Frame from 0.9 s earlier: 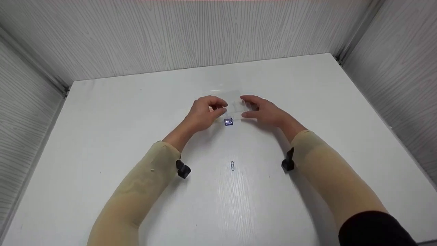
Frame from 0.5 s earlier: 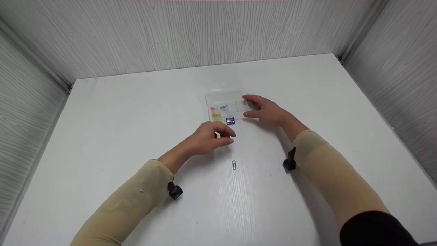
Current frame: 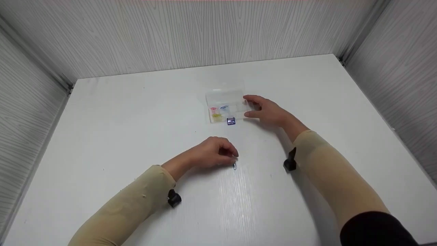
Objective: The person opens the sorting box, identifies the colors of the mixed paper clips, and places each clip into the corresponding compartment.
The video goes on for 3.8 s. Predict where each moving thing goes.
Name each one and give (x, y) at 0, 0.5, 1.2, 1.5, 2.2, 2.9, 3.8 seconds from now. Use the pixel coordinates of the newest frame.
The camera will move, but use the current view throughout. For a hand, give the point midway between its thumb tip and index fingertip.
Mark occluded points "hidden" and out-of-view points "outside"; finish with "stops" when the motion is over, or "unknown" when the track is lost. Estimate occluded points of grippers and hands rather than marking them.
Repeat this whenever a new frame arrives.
blue paper clip: (235, 165) (235, 166) (236, 166) (236, 166) (238, 160) (226, 104) hidden
left hand: (233, 157) (232, 160) (232, 161) (232, 161) (232, 154) (221, 101) (220, 97)

